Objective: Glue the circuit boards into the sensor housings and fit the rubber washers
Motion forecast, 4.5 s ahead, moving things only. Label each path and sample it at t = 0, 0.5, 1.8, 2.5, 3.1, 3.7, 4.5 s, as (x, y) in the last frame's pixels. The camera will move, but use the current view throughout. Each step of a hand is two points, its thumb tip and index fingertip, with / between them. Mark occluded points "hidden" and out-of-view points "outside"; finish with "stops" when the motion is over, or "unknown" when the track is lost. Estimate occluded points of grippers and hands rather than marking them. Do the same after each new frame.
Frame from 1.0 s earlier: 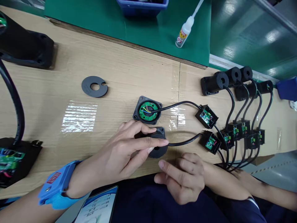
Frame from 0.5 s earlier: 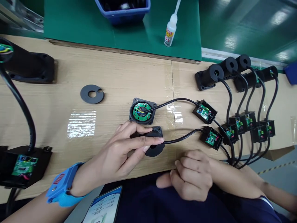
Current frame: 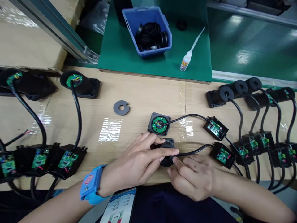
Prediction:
dark slotted rubber washer: (122, 108) (122, 108) (122, 108) (136, 120) (161, 128) (158, 129) (158, 128)
left hand: (159, 154)/(178, 152) (158, 135)/(161, 120) (147, 129)/(149, 115) (140, 125)/(141, 101) (164, 134)/(165, 117) (157, 136)/(167, 116) (141, 106)/(152, 100)
right hand: (171, 169)/(175, 174) (171, 170)/(171, 171) (180, 126)/(177, 126) (180, 126)/(177, 126) (180, 126)/(176, 125) (167, 140)/(163, 130) (167, 150)/(164, 130)

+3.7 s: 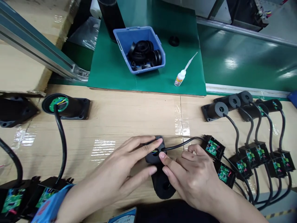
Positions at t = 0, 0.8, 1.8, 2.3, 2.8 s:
left hand: (155, 165)/(164, 140) (136, 132)/(148, 120) (158, 154)/(165, 144) (158, 155)/(168, 145) (157, 152)/(171, 145)
right hand: (166, 168)/(160, 154) (166, 179)/(162, 154) (167, 195)/(166, 160) (165, 205)/(169, 171) (171, 178)/(167, 165)

